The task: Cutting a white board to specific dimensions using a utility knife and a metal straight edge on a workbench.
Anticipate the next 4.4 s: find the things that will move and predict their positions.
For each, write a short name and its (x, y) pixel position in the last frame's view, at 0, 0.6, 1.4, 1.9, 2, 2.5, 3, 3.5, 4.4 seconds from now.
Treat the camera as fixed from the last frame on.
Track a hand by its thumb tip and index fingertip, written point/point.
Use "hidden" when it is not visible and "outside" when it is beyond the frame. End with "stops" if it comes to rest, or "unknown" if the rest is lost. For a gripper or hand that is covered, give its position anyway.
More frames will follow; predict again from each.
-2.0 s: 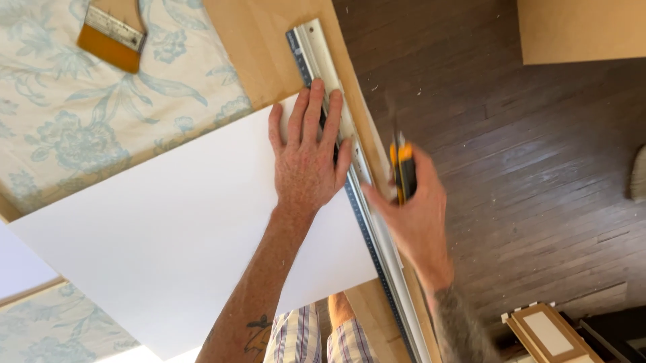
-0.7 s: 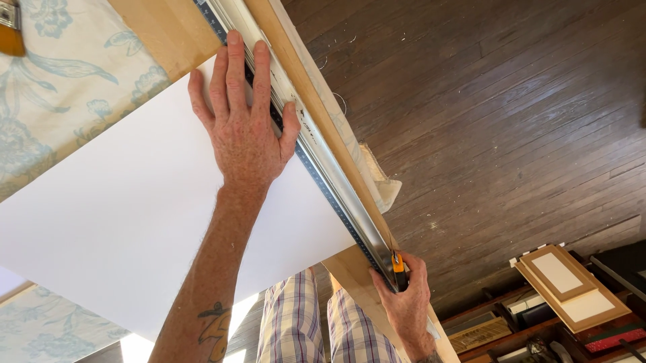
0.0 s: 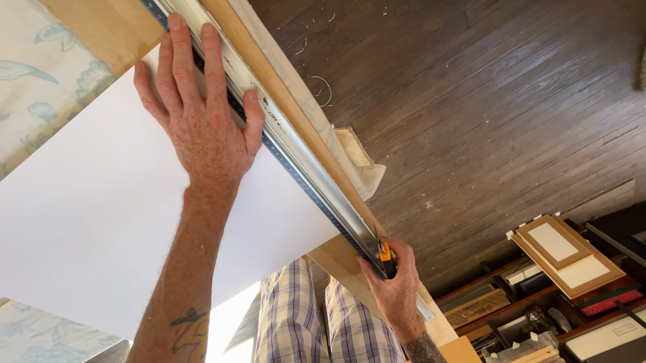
long metal straight edge ruler: (288, 146) (285, 145) (291, 160) (299, 166) (301, 164) stops
yellow and black utility knife: (386, 255) (387, 254) (392, 200) (258, 54) (253, 55) (245, 59) (264, 80) (302, 88) (277, 79)
left hand: (246, 84)/(210, 31) (251, 84)/(210, 29) (262, 100)/(210, 26) (290, 135)/(214, 23) (289, 135)/(216, 22) (286, 125)/(217, 20) (291, 134)/(215, 21) stops
right hand: (360, 261)/(383, 239) (360, 262)/(386, 240) (368, 213)/(387, 189) (275, 97)/(253, 15) (273, 96)/(248, 17) (270, 102)/(241, 24) (289, 116)/(260, 47) (302, 122)/(300, 47) (276, 116)/(283, 36)

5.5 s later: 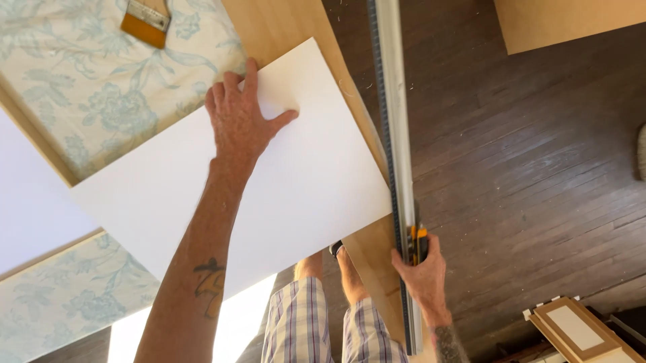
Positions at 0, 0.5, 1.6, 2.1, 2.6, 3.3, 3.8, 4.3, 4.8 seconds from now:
white rectangular board: (240, 176) (250, 180) (236, 174) (237, 213) (244, 188) (231, 169) (225, 169) stops
long metal straight edge ruler: (397, 151) (435, 169) (412, 141) (409, 141) (423, 160) (358, 138) (343, 133) (346, 143) (359, 150)
yellow and black utility knife: (418, 239) (440, 235) (419, 165) (415, 169) (434, 172) (410, 226) (391, 225) (401, 232) (421, 224)
left hand: (297, 114)/(250, 63) (299, 111)/(255, 61) (274, 99)/(215, 70) (263, 220)/(238, 177) (326, 249)/(351, 222) (338, 183)/(333, 155) (353, 130)/(328, 93) (355, 129)/(326, 93) (364, 134)/(334, 97)
right hand: (392, 254)/(414, 241) (411, 251)/(428, 247) (391, 193)/(420, 171) (395, 193)/(418, 172) (411, 197)/(433, 172) (390, 242)/(404, 212) (373, 238)/(393, 210) (379, 240)/(398, 220) (392, 228)/(409, 218)

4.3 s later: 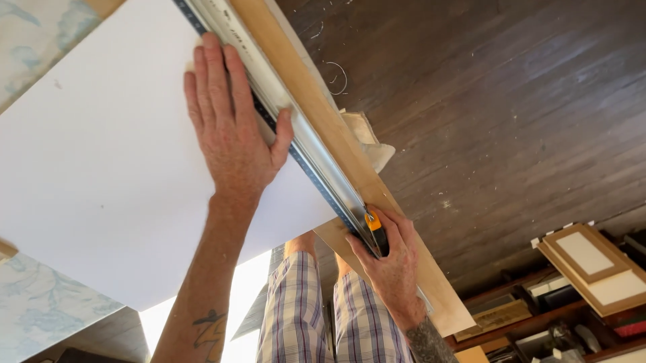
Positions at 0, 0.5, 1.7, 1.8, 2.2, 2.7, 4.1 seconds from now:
long metal straight edge ruler: (283, 121) (300, 132) (290, 121) (284, 113) (272, 113) (263, 114) (309, 138)
yellow and black utility knife: (374, 226) (399, 216) (396, 215) (396, 207) (346, 123) outside (378, 166)
left hand: (286, 104)/(230, 51) (298, 113)/(241, 58) (328, 167)/(245, 64) (328, 169)/(249, 67) (327, 172)/(245, 65) (320, 169)/(242, 62) (325, 161)/(272, 75)
right hand: (348, 237)/(371, 210) (361, 223)/(383, 210) (360, 225)/(377, 209) (358, 222)/(374, 204) (323, 158)/(322, 130) (242, 58)/(226, 14) (359, 197)/(365, 176)

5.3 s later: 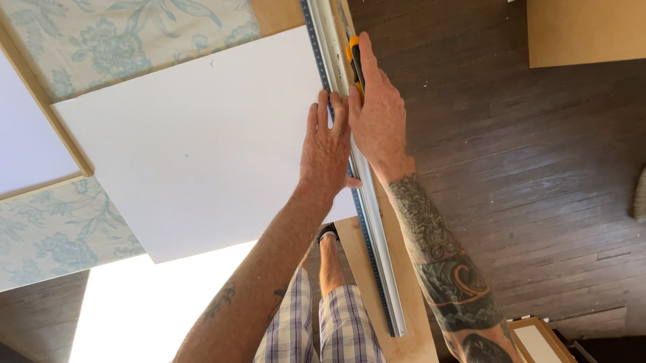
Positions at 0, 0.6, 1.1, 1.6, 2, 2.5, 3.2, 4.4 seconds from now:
white rectangular board: (217, 139) (217, 139) (217, 139) (217, 139) (217, 139) (217, 139) (217, 139) (236, 151)
long metal straight edge ruler: (348, 136) (349, 137) (351, 140) (351, 142) (349, 146) (354, 151) (354, 160) (312, 114)
yellow and black utility knife: (354, 52) (347, 57) (352, 69) (357, 98) (366, 132) (379, 186) (397, 257) (379, 250)
left hand: (360, 186)/(349, 100) (361, 186)/(353, 97) (361, 185)/(350, 100) (361, 186)/(349, 99) (360, 184)/(349, 99) (361, 187)/(347, 99) (360, 187)/(345, 99) (281, 90)/(247, 36)
right hand: (356, 87)/(367, 35) (346, 90)/(353, 40) (348, 96)/(358, 55) (360, 127)/(364, 85) (370, 162)/(374, 124) (380, 212)/(385, 179) (400, 284)/(403, 253) (357, 251)/(381, 237)

